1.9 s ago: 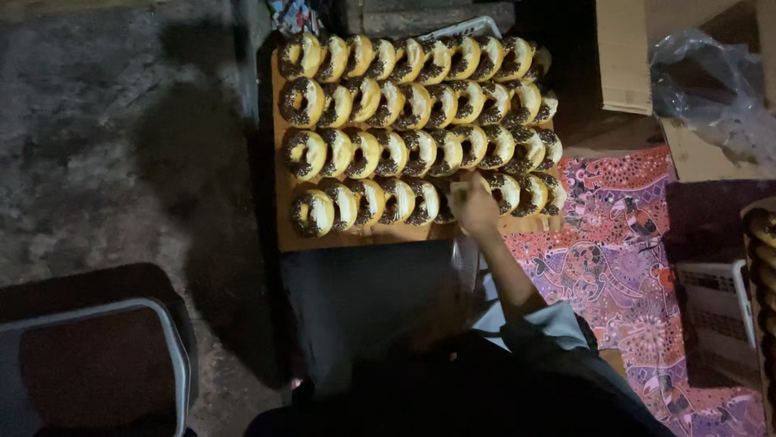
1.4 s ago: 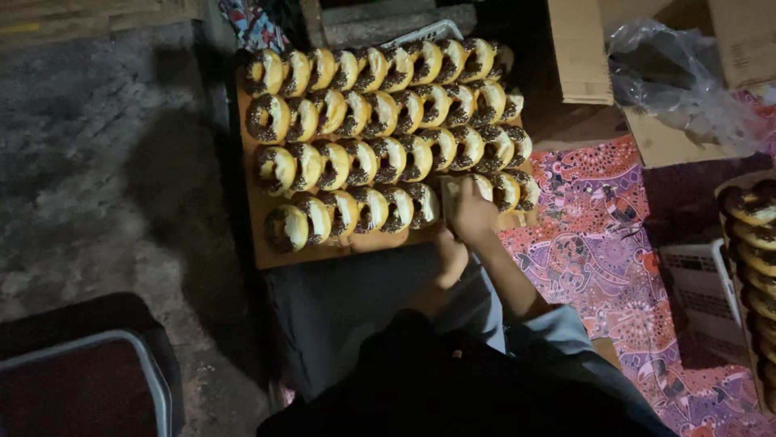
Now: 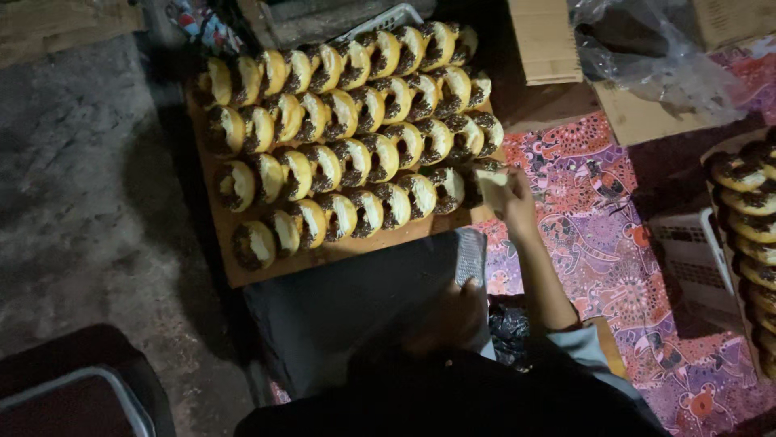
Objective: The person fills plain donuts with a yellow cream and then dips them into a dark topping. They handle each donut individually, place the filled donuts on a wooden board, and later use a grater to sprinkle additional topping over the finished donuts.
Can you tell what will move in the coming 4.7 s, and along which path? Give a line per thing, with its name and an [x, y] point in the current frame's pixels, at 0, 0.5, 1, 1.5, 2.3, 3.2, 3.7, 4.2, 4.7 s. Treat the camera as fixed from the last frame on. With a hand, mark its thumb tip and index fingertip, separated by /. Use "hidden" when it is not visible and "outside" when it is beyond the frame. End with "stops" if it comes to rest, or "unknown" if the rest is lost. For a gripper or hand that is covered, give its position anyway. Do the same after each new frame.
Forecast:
small metal hand grater: [469, 257] [498, 234] [478, 202] [510, 251] [480, 272] [258, 222] [258, 242] [291, 255] [305, 244]
pale block of cheese: [492, 183] [530, 192] [488, 178] [535, 178] [525, 181] [263, 221] [282, 221] [298, 222] [289, 218]
left hand: [468, 284]/[464, 288] [493, 257]/[493, 255] [487, 226]/[485, 218] [507, 268]/[507, 269] [474, 295]/[474, 290] [274, 249]/[286, 259] [283, 263]/[291, 277] [302, 282]/[306, 282] [322, 276]/[321, 276]
right hand: [496, 188]/[497, 173] [528, 193]/[536, 178] [480, 184]/[494, 172] [544, 179]/[542, 168] [536, 177]/[533, 174] [266, 220]/[269, 199] [258, 230]/[266, 200] [298, 209]/[299, 202] [283, 216]/[290, 205]

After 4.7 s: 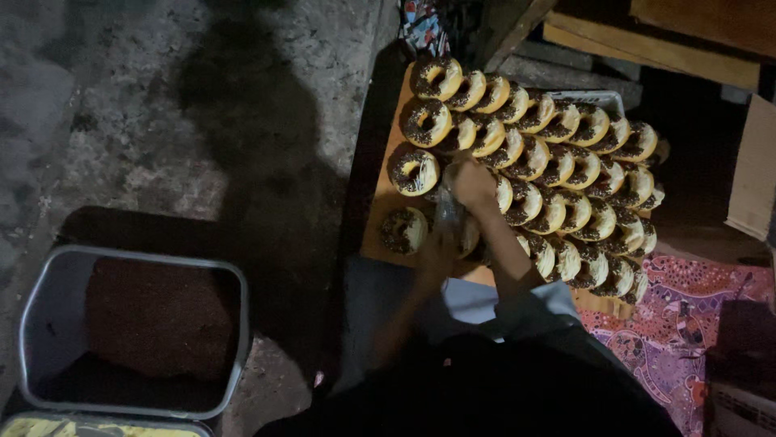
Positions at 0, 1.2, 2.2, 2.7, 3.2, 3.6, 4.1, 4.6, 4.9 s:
small metal hand grater: [447, 204] [469, 257] [492, 257] [487, 256] [489, 254] [489, 253] [488, 249] [482, 245] [482, 246]
pale block of cheese: [452, 174] [528, 183] [570, 228] [566, 226] [580, 227] [590, 232] [571, 240] [548, 243] [539, 249]
left hand: [450, 239]/[447, 239] [467, 279]/[465, 284] [483, 284]/[482, 293] [480, 281]/[480, 290] [481, 279]/[477, 292] [480, 278]/[479, 289] [481, 275]/[478, 286] [475, 271]/[473, 284] [475, 271]/[473, 284]
right hand: [451, 169]/[458, 162] [539, 172]/[538, 166] [579, 228]/[579, 208] [566, 233]/[575, 207] [576, 239]/[584, 220] [585, 241]/[586, 221] [577, 240]/[580, 232] [555, 243]/[558, 227] [556, 240]/[553, 232]

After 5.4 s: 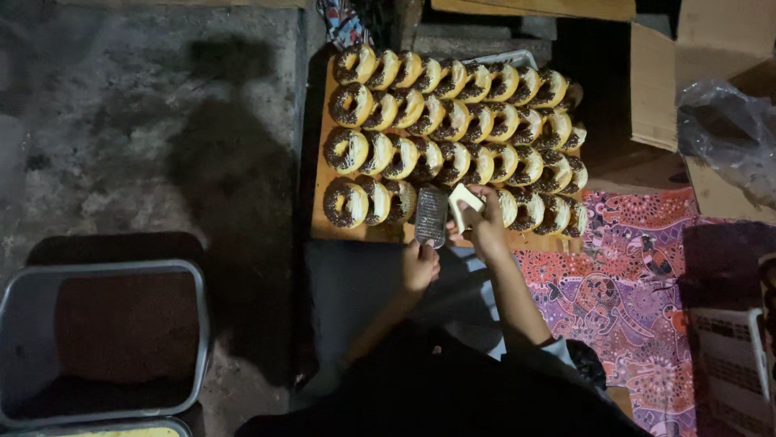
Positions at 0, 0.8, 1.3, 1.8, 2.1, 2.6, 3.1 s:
small metal hand grater: [430, 216] [430, 220] [429, 219] [427, 220] [427, 220] [434, 179] [433, 170]
pale block of cheese: [464, 205] [468, 204] [477, 202] [484, 212] [470, 218] [452, 164] [435, 155]
left hand: [431, 243]/[433, 248] [430, 244]/[431, 252] [430, 245]/[431, 252] [428, 245]/[428, 252] [428, 246]/[428, 254] [440, 206]/[440, 210] [444, 191]/[444, 197]
right hand: [462, 207]/[470, 192] [474, 214]/[476, 204] [498, 205]/[474, 190] [484, 222]/[486, 205] [475, 229]/[469, 212] [451, 163]/[461, 148] [429, 151]/[442, 144]

